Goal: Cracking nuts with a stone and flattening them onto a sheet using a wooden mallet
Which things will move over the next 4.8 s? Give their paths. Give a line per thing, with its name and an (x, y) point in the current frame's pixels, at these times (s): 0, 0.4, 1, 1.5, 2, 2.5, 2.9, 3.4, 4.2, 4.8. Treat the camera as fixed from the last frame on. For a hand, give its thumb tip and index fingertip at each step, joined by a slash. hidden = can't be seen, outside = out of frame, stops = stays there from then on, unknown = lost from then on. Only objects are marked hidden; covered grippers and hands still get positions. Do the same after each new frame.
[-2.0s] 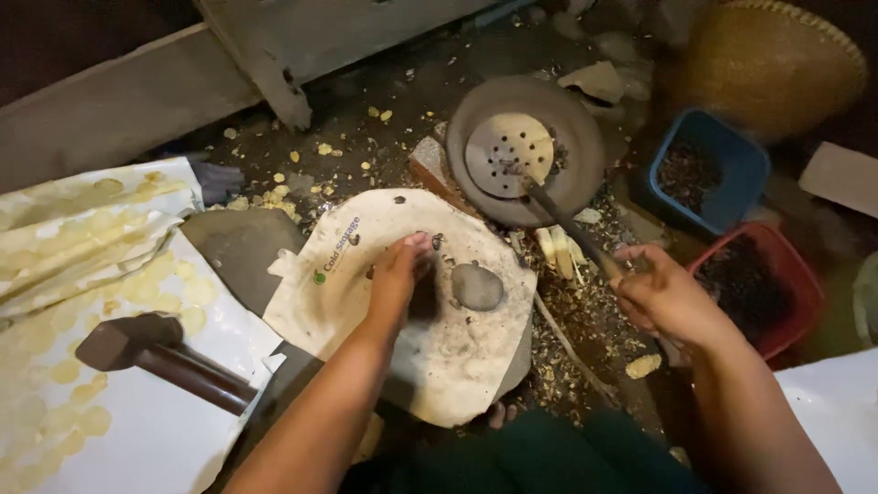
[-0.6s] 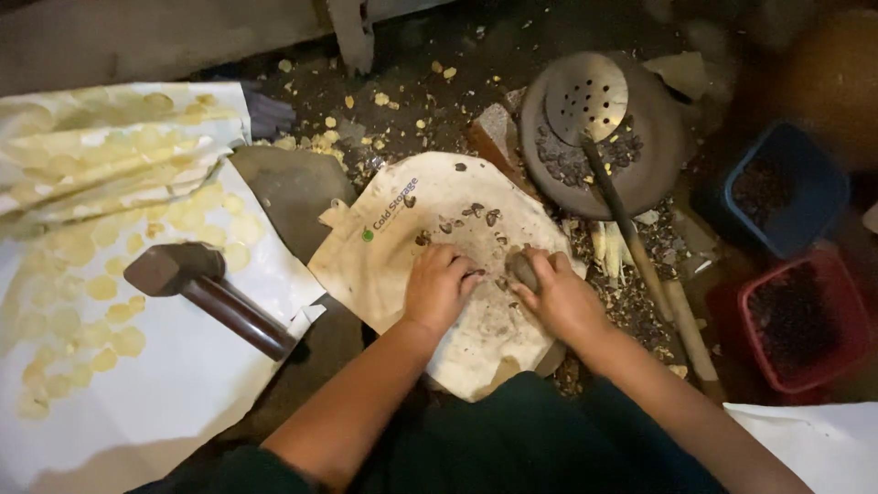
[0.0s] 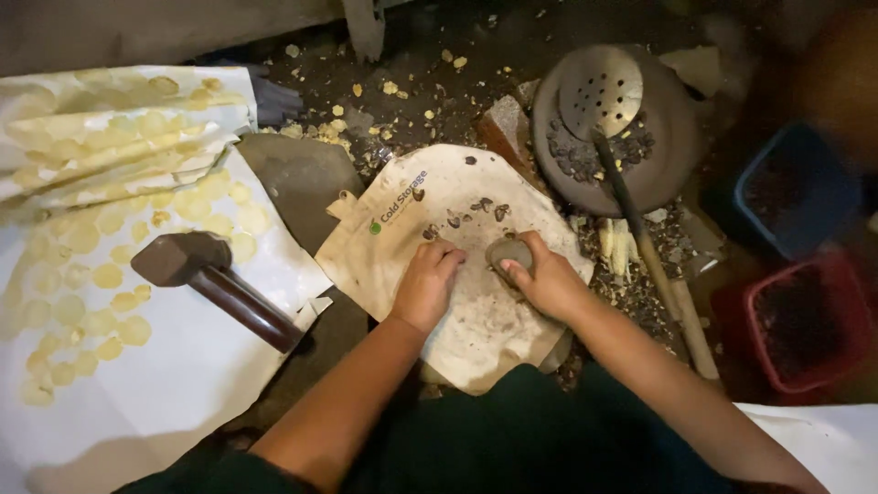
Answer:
round grey stone: (509, 257) (495, 259) (493, 252) (513, 256) (525, 276) (515, 280) stops
dark brown mallet: (207, 277) (207, 277) (207, 277) (207, 277) (207, 277) (207, 277) (207, 277) (207, 277) (196, 267) (294, 292)
left hand: (459, 265)/(464, 257) (460, 264)/(462, 260) (453, 266)/(453, 261) (449, 266)/(453, 259) (514, 232)/(514, 227) (480, 264)/(480, 254) (460, 253)/(473, 251) (476, 276)/(491, 257) (122, 280)/(124, 271) (120, 294)/(122, 282)
right hand: (504, 268)/(513, 242) (494, 284)/(502, 256) (490, 270)/(500, 241) (507, 280)/(520, 253) (524, 297)/(536, 266) (488, 292)/(493, 287) (487, 291)/(493, 281) (532, 273)/(527, 263) (236, 294)/(254, 252) (312, 314)/(332, 281)

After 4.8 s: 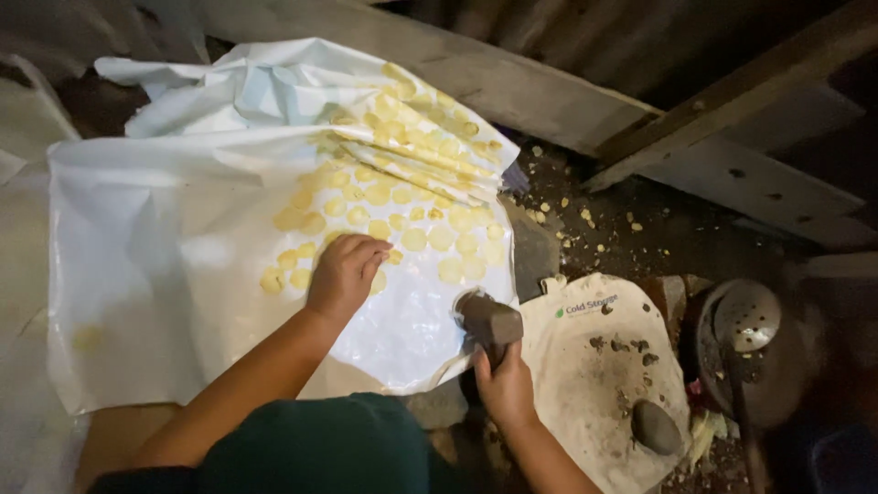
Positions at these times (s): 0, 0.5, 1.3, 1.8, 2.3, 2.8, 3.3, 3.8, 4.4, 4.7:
perforated metal skimmer with long handle: (735, 377) (735, 377) (735, 377) (735, 377) (735, 377) (735, 377) (735, 377) (735, 377) (735, 377) (718, 362)
dark brown mallet: (491, 331) (601, 300) (515, 286) (536, 249) (443, 245) (442, 248) (442, 243) (430, 307) (437, 332) (437, 332)
left hand: (381, 255)/(390, 248) (476, 292)/(478, 286) (356, 271)/(362, 264) (416, 267)/(416, 233) (374, 266)/(367, 234) (376, 264)/(367, 233) (378, 267)/(366, 230) (385, 243)/(377, 206) (282, 302)/(300, 275) unknown
right hand: (480, 354)/(502, 336) (565, 313)/(586, 305) (503, 306)/(526, 304) (512, 277)/(519, 297) (437, 270)/(463, 265) (440, 268)/(466, 265) (435, 271)/(463, 266) (430, 335)/(456, 323) (712, 408)/(732, 410) (732, 446)/(724, 455)

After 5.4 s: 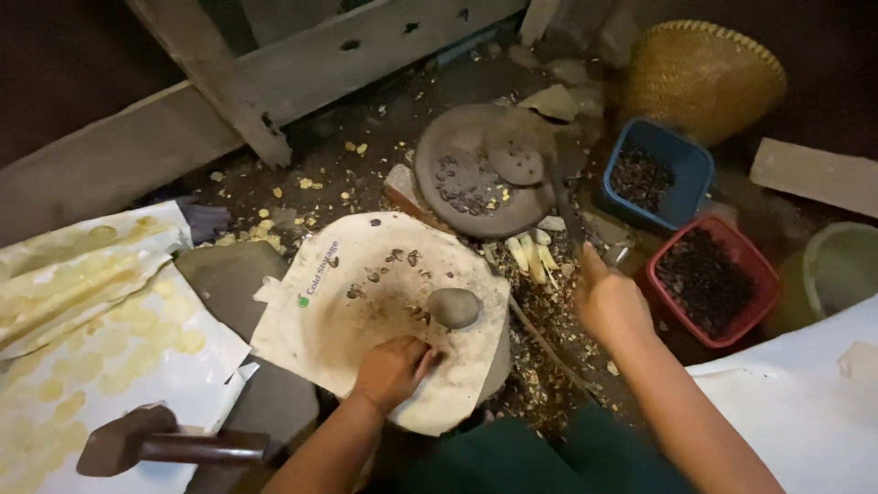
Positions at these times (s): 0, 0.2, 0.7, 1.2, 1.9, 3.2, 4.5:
perforated metal skimmer with long handle: (549, 182) (524, 190) (519, 195) (509, 205) (566, 170) (539, 194) (518, 186)
right hand: (582, 284)/(586, 245) (568, 285)/(566, 241) (556, 284)/(557, 251) (571, 280)/(569, 253) (597, 257)/(599, 218) (585, 297)/(582, 263) (572, 287)/(566, 247)

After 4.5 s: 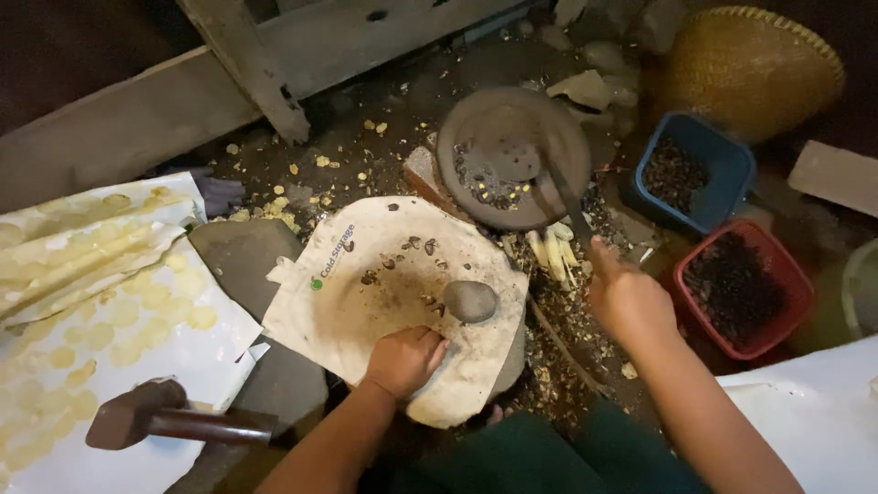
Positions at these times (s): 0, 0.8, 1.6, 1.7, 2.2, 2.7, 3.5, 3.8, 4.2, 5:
perforated metal skimmer with long handle: (549, 176) (544, 197) (538, 200) (534, 201) (548, 194) (528, 199) (540, 199) (547, 191) (537, 192) (521, 177)
left hand: (447, 343)/(433, 347) (447, 344)/(432, 347) (446, 344)/(433, 348) (446, 345)/(433, 348) (423, 297)/(425, 300) (408, 292)/(407, 291) (409, 293)/(397, 312) (408, 292)/(406, 310) (405, 282)/(413, 293) (395, 298)/(404, 288)
right hand: (599, 287)/(595, 244) (608, 277)/(607, 253) (610, 279)/(603, 255) (611, 279)/(607, 252) (611, 278)/(616, 272) (603, 277)/(601, 257) (625, 258)/(630, 251) (623, 264)/(624, 247) (615, 268)/(618, 250) (572, 246)/(581, 239)

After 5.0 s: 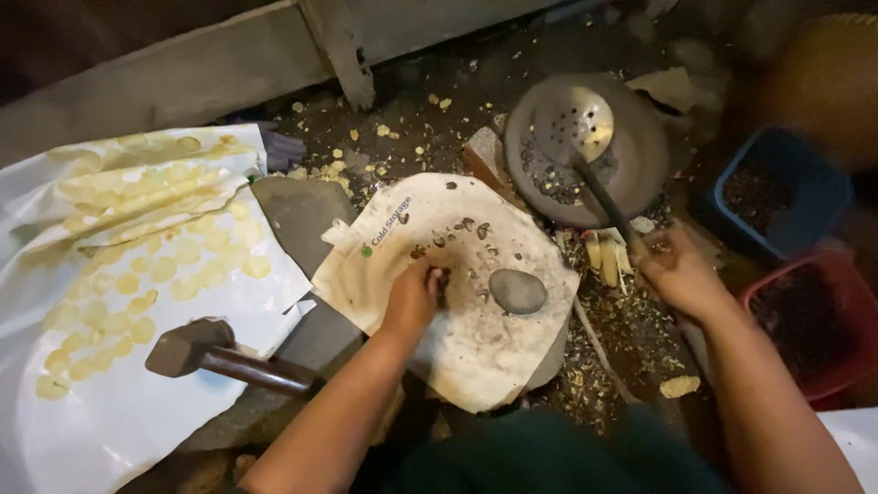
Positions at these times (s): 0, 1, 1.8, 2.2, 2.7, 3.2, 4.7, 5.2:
round grey stone: (517, 291) (464, 292) (460, 282) (457, 276) (477, 261) stops
dark brown mallet: (217, 358) (217, 358) (217, 358) (217, 358) (217, 358) (217, 358) (206, 260) (193, 271)
left hand: (439, 278)/(449, 270) (437, 292)/(432, 282) (460, 326)/(420, 269) (461, 326)/(422, 267) (440, 305)/(429, 275) (435, 285)/(436, 281) (219, 310)/(213, 306) (179, 336)/(170, 331)
right hand: (635, 252)/(645, 247) (464, 315)/(463, 285) (457, 303)/(462, 272) (454, 288)/(465, 265) (486, 297)/(465, 257) (468, 324)/(470, 317) (227, 303)/(246, 317) (208, 301)/(244, 277)

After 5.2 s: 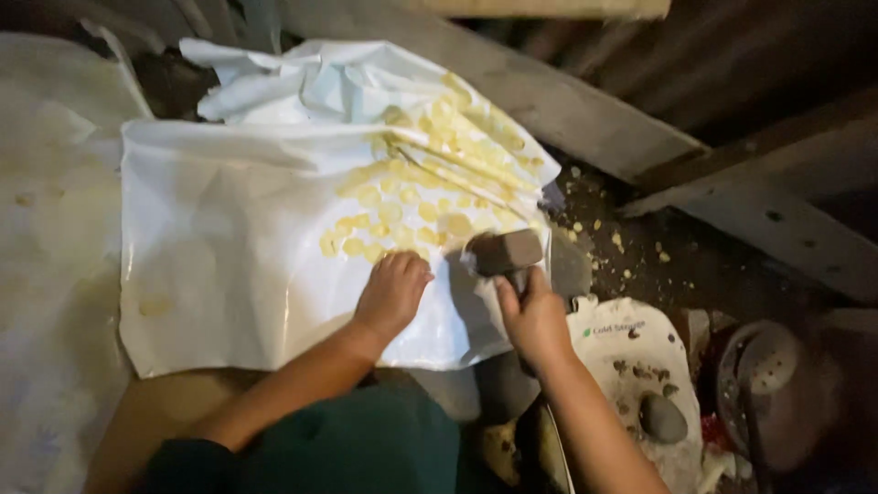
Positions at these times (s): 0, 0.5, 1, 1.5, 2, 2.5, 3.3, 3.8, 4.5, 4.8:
perforated metal skimmer with long handle: (749, 409) (749, 409) (749, 409) (749, 409) (749, 409) (749, 409) (749, 409) (749, 409) (800, 440) (802, 444)
dark brown mallet: (509, 265) (503, 258) (544, 249) (478, 248) (477, 250) (474, 254) (462, 359) stops
left hand: (432, 287)/(427, 276) (419, 301)/(426, 294) (443, 265)/(444, 240) (398, 277)/(412, 251) (399, 276)/(414, 253) (398, 276)/(413, 253) (355, 452)/(393, 456) unknown
right hand: (494, 291)/(517, 291) (487, 283)/(509, 285) (514, 277)/(530, 288) (467, 269)/(492, 272) (465, 269)/(492, 272) (463, 283)/(489, 279) (531, 399)/(528, 370) outside outside outside

